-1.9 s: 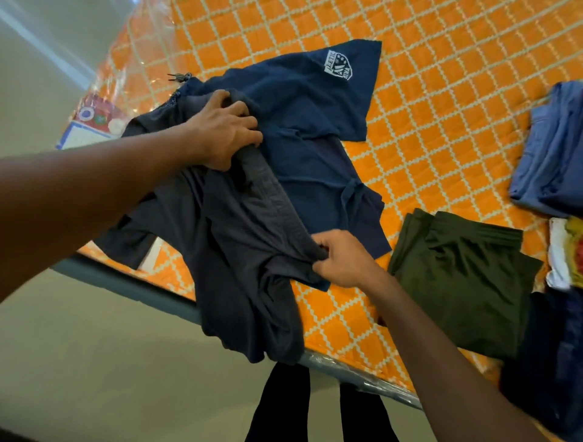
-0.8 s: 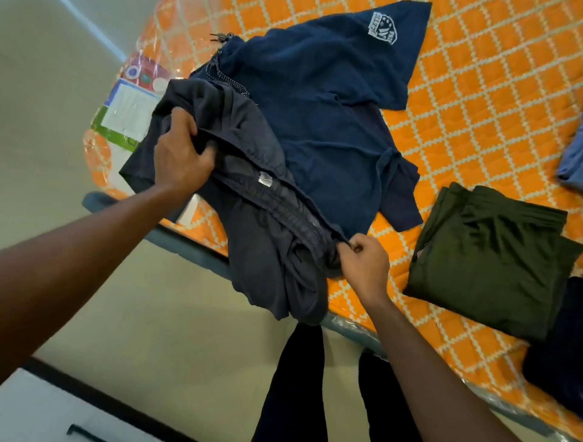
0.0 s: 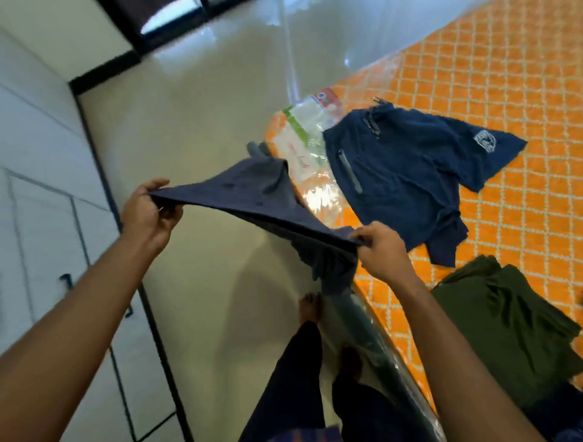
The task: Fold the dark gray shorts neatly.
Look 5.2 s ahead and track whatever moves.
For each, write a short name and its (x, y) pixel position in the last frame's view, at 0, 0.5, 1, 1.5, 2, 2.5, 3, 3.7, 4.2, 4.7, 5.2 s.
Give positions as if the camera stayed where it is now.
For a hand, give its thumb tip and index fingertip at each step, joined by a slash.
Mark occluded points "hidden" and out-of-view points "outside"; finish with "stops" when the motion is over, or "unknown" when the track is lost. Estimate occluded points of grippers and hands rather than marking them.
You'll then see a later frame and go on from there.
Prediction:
dark gray shorts: (269, 202) (169, 339) (135, 341) (111, 305) (108, 253) (105, 280) (103, 317) (87, 319) (51, 291) (78, 300) (116, 300)
left hand: (160, 196)/(167, 184) (37, 397)/(45, 369) (34, 351)/(32, 343) (78, 275)/(72, 235) (67, 237)/(71, 222) (42, 278)/(50, 261) (60, 283)/(56, 278) (39, 280)/(47, 274) outside (19, 296)/(18, 294) (82, 310)/(73, 294)
right hand: (358, 246)/(343, 241) (271, 281)/(269, 269) (192, 252)/(194, 250) (68, 245)/(69, 240) (142, 277)/(137, 268) (146, 290)/(150, 280) (137, 317)/(143, 312) (126, 290)/(127, 287) (97, 310)/(117, 302) (125, 266)/(122, 264) (136, 249)/(121, 228)

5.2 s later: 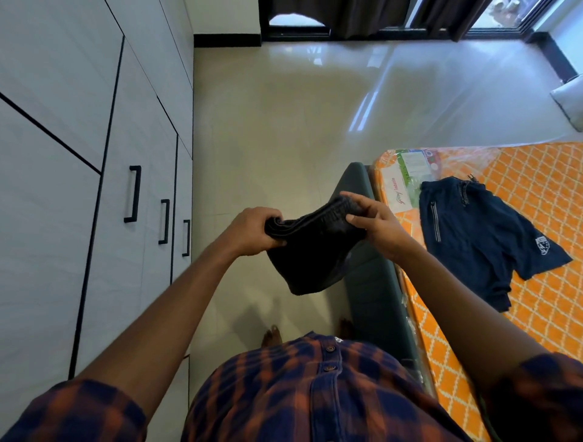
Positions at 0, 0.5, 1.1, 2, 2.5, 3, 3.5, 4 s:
dark gray shorts: (314, 248) (351, 187) (352, 238) (403, 267) (456, 245) (532, 205) (455, 249) (453, 248)
left hand: (286, 244)/(281, 231) (305, 100)/(326, 120) (316, 218)/(318, 213) (370, 248)/(375, 235) (429, 225)/(442, 208) (479, 203)/(480, 197) (440, 224)/(436, 221) (439, 233)/(408, 220)
right hand: (348, 220)/(338, 201) (410, 108)/(384, 114) (395, 220)/(388, 215) (453, 282)/(466, 265) (506, 244)/(502, 240) (561, 256)/(560, 248) (489, 270)/(486, 265) (481, 274)/(484, 297)

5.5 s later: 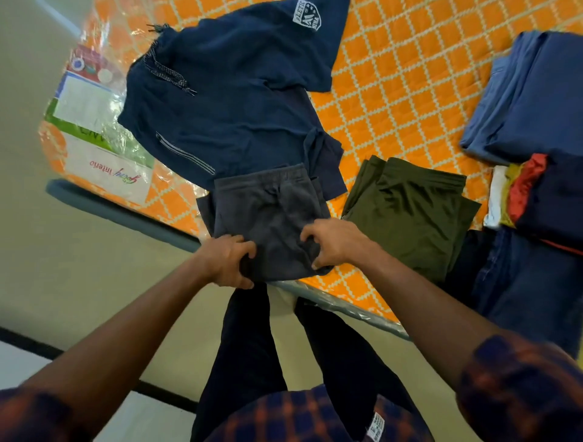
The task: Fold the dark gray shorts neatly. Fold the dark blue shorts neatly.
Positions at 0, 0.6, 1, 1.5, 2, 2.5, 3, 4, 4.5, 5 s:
dark gray shorts: (269, 221) (266, 222) (287, 200) (473, 146) (418, 217) (386, 207) stops
teal-blue shorts with white crest: (232, 96) (232, 96) (232, 96) (232, 96) (232, 96) (232, 96) (236, 104) outside hidden hidden
left hand: (251, 286)/(251, 257) (247, 279)/(255, 246) (241, 212)/(244, 203) (406, 170)/(424, 156) (332, 243)/(344, 238) (162, 153)/(142, 138) (150, 114)/(144, 101) unknown
right hand: (314, 269)/(304, 242) (314, 274)/(299, 250) (345, 203)/(320, 184) (549, 217)/(538, 168) (421, 285)/(421, 278) (215, 166)/(220, 150) (179, 149)/(194, 135) outside unknown

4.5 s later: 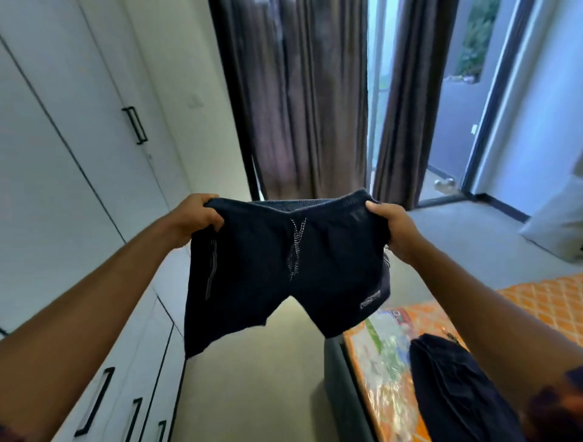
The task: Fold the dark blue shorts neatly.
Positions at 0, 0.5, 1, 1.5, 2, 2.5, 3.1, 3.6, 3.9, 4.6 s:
teal-blue shorts with white crest: (290, 260) (209, 263) (217, 212) (237, 218) (246, 222) (268, 270) (374, 333) (480, 277) (459, 379) (434, 397)
left hand: (217, 232)/(224, 219) (141, 202)/(138, 203) (154, 157)/(158, 169) (223, 144)/(226, 150) (222, 182)/(213, 174) (252, 215)/(258, 215) (372, 271)/(373, 271) (447, 274)/(446, 268) (424, 397)/(422, 389) (416, 360)/(414, 367)
right hand: (362, 208)/(354, 215) (275, 176)/(270, 185) (274, 146)/(272, 154) (229, 152)/(228, 169) (252, 173)/(246, 169) (309, 216)/(314, 226) (428, 287)/(423, 288) (529, 291)/(520, 286) outside/(496, 441) (477, 384)/(471, 389)

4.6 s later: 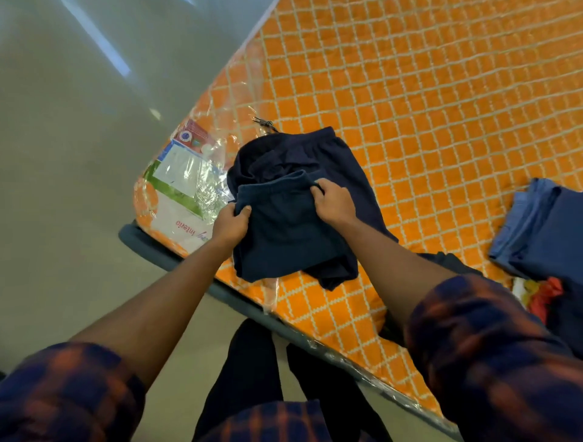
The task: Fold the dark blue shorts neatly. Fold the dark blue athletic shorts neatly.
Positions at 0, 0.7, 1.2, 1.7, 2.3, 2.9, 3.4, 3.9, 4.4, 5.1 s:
teal-blue shorts with white crest: (282, 228) (283, 228) (393, 259) (460, 326) (444, 330) stops
dark navy athletic shorts: (323, 169) (323, 169) (323, 169) (323, 169) (323, 169) (296, 240) (286, 253) (282, 245) (231, 229) (30, 429)
left hand: (247, 206)/(248, 214) (265, 249)/(258, 241) (361, 269)/(353, 242) (434, 326)/(421, 307) (310, 263)/(300, 249) (253, 208)/(229, 186) (231, 226)/(234, 208) (186, 230)/(185, 231) (45, 385)/(43, 376) unknown
right hand: (315, 185)/(311, 190) (311, 230)/(339, 209) (441, 281)/(450, 261) (476, 371)/(487, 355) (366, 306)/(362, 282) (270, 311)/(275, 281) (301, 191)/(289, 171) (300, 211)/(309, 198) (331, 250)/(345, 236) unknown

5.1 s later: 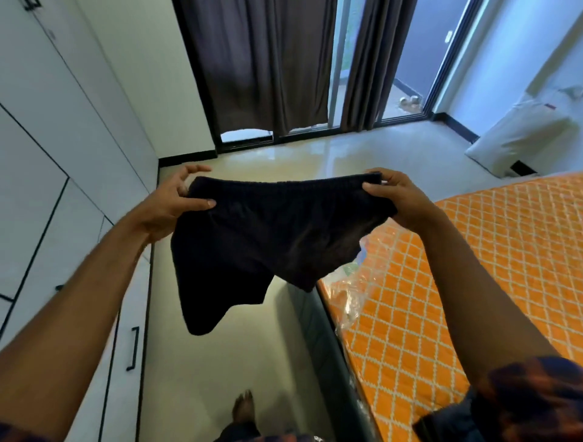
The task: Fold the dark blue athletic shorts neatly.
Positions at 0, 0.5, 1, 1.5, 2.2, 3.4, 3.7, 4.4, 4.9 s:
dark navy athletic shorts: (278, 235) (235, 214) (248, 191) (244, 210) (265, 214) (388, 237) (454, 187) (366, 320) (357, 320)
left hand: (218, 210)/(216, 180) (169, 172)/(179, 165) (227, 147)/(222, 144) (234, 163)/(245, 140) (239, 180)/(247, 164) (394, 190)/(397, 176) (442, 164)/(448, 155) (364, 290)/(366, 287) (361, 288)/(355, 271)
right hand: (361, 189)/(358, 184) (300, 156)/(295, 154) (234, 151)/(233, 141) (234, 146)/(240, 140) (278, 164)/(270, 147) (441, 190)/(436, 182) (495, 174)/(493, 162) (392, 313)/(400, 312) (375, 315)/(382, 307)

